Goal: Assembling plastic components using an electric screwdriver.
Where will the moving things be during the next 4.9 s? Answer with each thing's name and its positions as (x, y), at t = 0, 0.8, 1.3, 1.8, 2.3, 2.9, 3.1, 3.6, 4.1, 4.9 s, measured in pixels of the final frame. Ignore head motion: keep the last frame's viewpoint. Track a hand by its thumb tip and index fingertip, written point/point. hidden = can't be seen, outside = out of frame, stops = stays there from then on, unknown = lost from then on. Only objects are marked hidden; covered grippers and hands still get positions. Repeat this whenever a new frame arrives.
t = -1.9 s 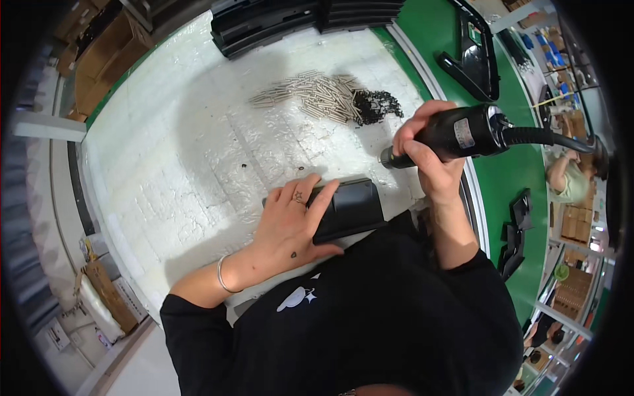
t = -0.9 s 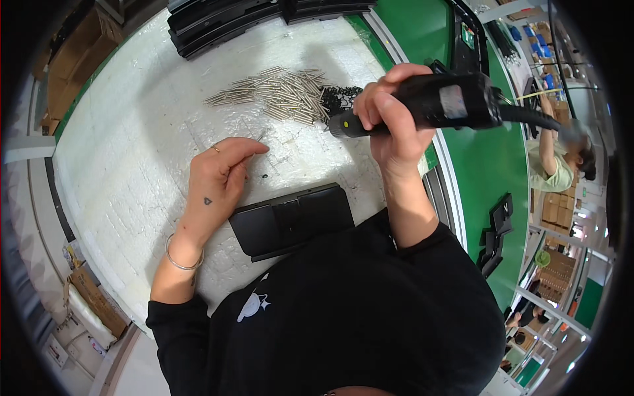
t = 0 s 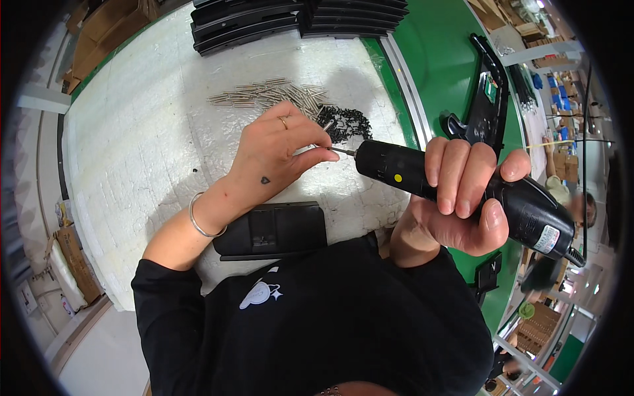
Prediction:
black electric screwdriver: (466, 191) (417, 211) (400, 221) (358, 178) (330, 159) (281, 173) (269, 173) (376, 154) (400, 128) (412, 169)
black rectangular plastic panel: (269, 231) (270, 230) (277, 190) (279, 189) (273, 189) (266, 191) (264, 191) (267, 192) (280, 220) (269, 223)
small silver spring: (327, 126) (220, 198) (237, 195) (245, 175) (241, 173) (243, 180) (242, 179) (245, 180) (251, 195) (261, 219)
left hand: (335, 159)/(322, 146) (244, 260)/(232, 201) (246, 217)/(249, 195) (256, 188)/(253, 182) (256, 190)/(253, 181) (270, 199)/(269, 190) (270, 198)/(268, 191) (281, 208)/(269, 180) (296, 249)/(290, 190) (302, 171)/(302, 162)
right hand: (492, 213)/(524, 162) (446, 250)/(467, 207) (417, 260)/(439, 212) (361, 212)/(374, 144) (332, 191)/(337, 129) (265, 198)/(275, 153) (255, 197)/(258, 150) (401, 167)/(416, 86) (384, 126)/(396, 85) (422, 196)/(453, 138)

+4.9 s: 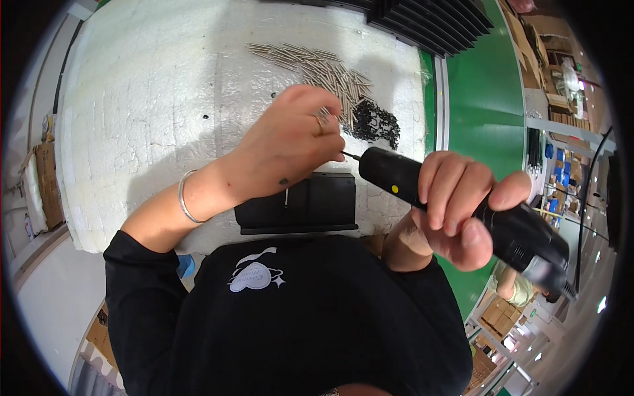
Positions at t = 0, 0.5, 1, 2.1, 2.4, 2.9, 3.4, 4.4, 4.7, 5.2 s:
black electric screwdriver: (468, 208) (462, 212) (460, 215) (401, 253) (388, 252) (374, 251) (418, 251) (468, 178) (482, 204) (492, 214)
black rectangular plastic panel: (296, 204) (296, 204) (296, 204) (296, 204) (296, 204) (296, 204) (277, 211) (282, 214) stops
small silver spring: (286, 196) (286, 196) (286, 196) hidden hidden hidden (270, 203) hidden hidden hidden
left hand: (333, 157)/(338, 148) (307, 48)/(310, 39) (285, 45)/(284, 42) (289, 189)/(292, 183) (290, 193)/(293, 187) (295, 202)/(297, 192) (277, 201)/(258, 190) (278, 243)/(310, 192) (329, 176)/(350, 147) (376, 149)/(380, 146)
right hand: (467, 235)/(510, 198) (453, 221)/(486, 191) (453, 230)/(490, 192) (379, 277)/(423, 250) (355, 273)/(404, 246) (342, 257)/(379, 235) (435, 291)/(463, 268) (466, 164)/(483, 142) (489, 201)/(513, 175) (508, 234)/(532, 207)

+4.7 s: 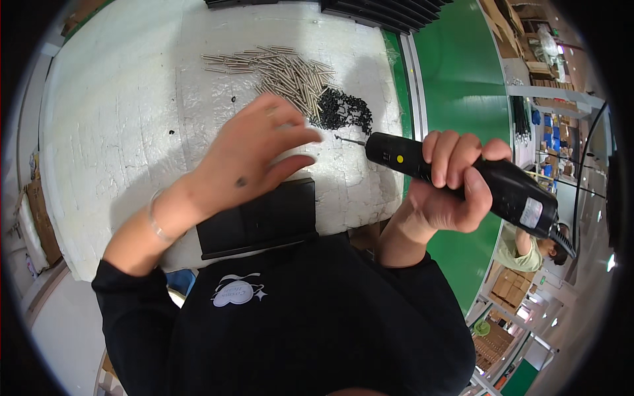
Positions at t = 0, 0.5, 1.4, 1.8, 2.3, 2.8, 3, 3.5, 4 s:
black electric screwdriver: (464, 178) (477, 188) (473, 231) (469, 215) (450, 222) (344, 273) (337, 273) (313, 268) (281, 272)
small silver spring: hidden hidden hidden hidden (215, 74) (246, 202) (246, 201) (245, 200) (245, 205)
left hand: (299, 172)/(315, 139) (344, 137)/(348, 133) (336, 162)/(348, 153) (217, 56)/(221, 50) (205, 81)/(209, 70) (238, 214)/(238, 206) (238, 213)/(237, 206) (241, 212)/(239, 205) (247, 223)/(241, 216)
right hand: (472, 174)/(495, 142) (497, 207)/(521, 173) (498, 265)/(524, 240) (480, 238)/(506, 209) (466, 249)/(497, 216) (334, 316)/(376, 283) (324, 312)/(360, 279) (292, 298)/(326, 269) (260, 307)/(288, 281)

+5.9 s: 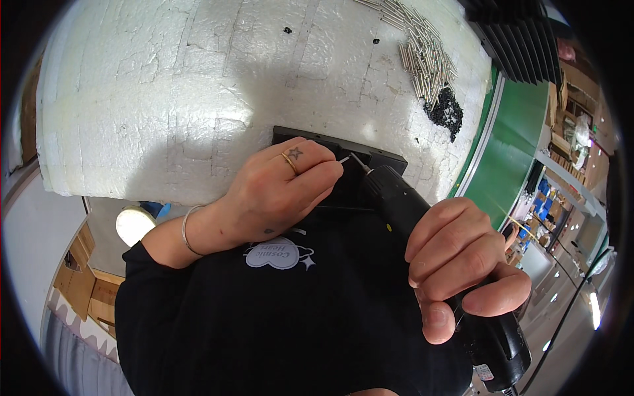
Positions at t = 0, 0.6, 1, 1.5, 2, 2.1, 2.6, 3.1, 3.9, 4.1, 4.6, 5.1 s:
black electric screwdriver: (451, 272) (459, 274) (475, 277) (482, 286) (484, 288) (486, 285) (486, 275) (474, 272) (470, 267) (469, 268) (453, 271) (519, 224)
small silver spring: (343, 160) (343, 159) hidden hidden hidden hidden (325, 156) (332, 156) (342, 156) (345, 156) (341, 159) (340, 165)
left hand: (326, 178)/(335, 172) (326, 174)/(335, 170) (315, 164)/(335, 150) (347, 166)/(362, 158) (347, 171)/(367, 163) (348, 177)/(368, 169) (324, 163)/(334, 142) (323, 158)/(336, 151) (328, 162)/(339, 157) (327, 174)/(339, 164) (331, 192)/(340, 180) (319, 208)/(365, 164)
right hand: (419, 308)/(468, 300) (436, 317)/(484, 302) (466, 329)/(511, 317) (476, 339)/(515, 326) (477, 340)/(515, 327) (482, 338)/(521, 323) (479, 324)/(521, 309) (444, 310)/(492, 289) (431, 301)/(485, 278) (419, 302)/(478, 280) (396, 304)/(460, 284) (528, 233)/(555, 212)

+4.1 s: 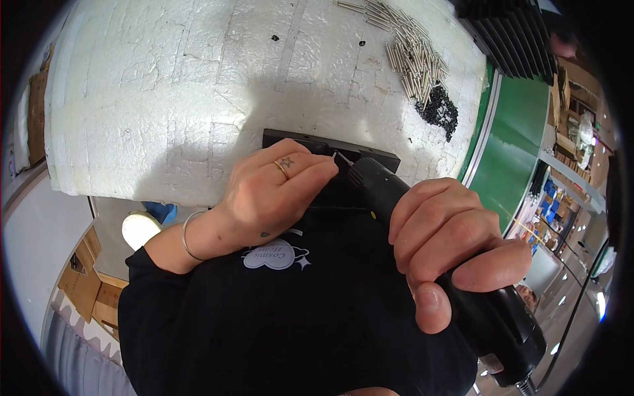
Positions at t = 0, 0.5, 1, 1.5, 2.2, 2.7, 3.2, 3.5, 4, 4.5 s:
black electric screwdriver: (453, 262) (434, 265) (515, 220) (511, 205) (517, 247) (511, 265) (514, 247) (495, 257) (477, 259) (481, 250)
black rectangular plastic panel: (331, 173) (331, 173) (340, 180) (346, 180) stops
small silver spring: hidden hidden hidden hidden hidden hidden outside (345, 48) (350, 157) (349, 156)
left hand: (319, 175)/(329, 165) (324, 193)/(331, 181) (313, 209)/(355, 164) (348, 180)/(379, 140) (385, 149)/(407, 146) (375, 154)/(398, 145) outside (334, 125)/(353, 113) (329, 165)/(340, 157) (328, 164)/(339, 156)
right hand: (400, 298)/(464, 276) (374, 299)/(441, 278) (525, 229)/(554, 206) (511, 204)/(534, 184) (524, 287)/(551, 270) (501, 306)/(539, 290) (509, 269)/(535, 253) (484, 295)/(522, 279) (450, 295)/(495, 272) (445, 277)/(496, 260)

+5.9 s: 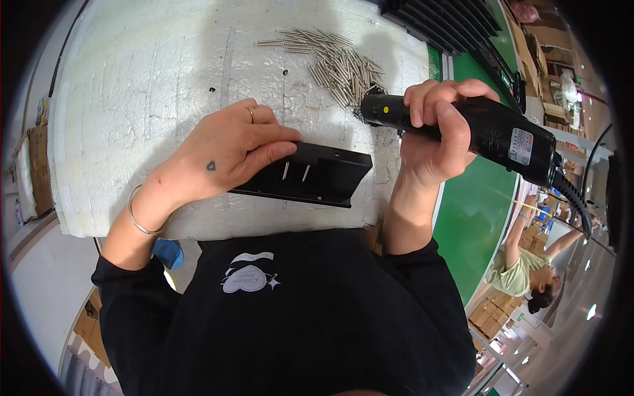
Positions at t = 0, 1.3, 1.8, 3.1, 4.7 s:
black electric screwdriver: (461, 124) (491, 194) (471, 191) (511, 191) (499, 219)
black rectangular plastic panel: hidden hidden hidden outside (289, 163)
small silver spring: (285, 171) hidden hidden hidden (95, 137)
small silver spring: (305, 173) hidden hidden hidden (104, 127)
left hand: (284, 151)/(292, 137) (342, 123)/(356, 119) (338, 166)/(363, 112) outside (263, 47)/(264, 42)
right hand: (444, 102)/(471, 79) (503, 226)/(533, 197) (498, 218)/(522, 187) (511, 190)/(518, 182) (509, 232)/(527, 213)

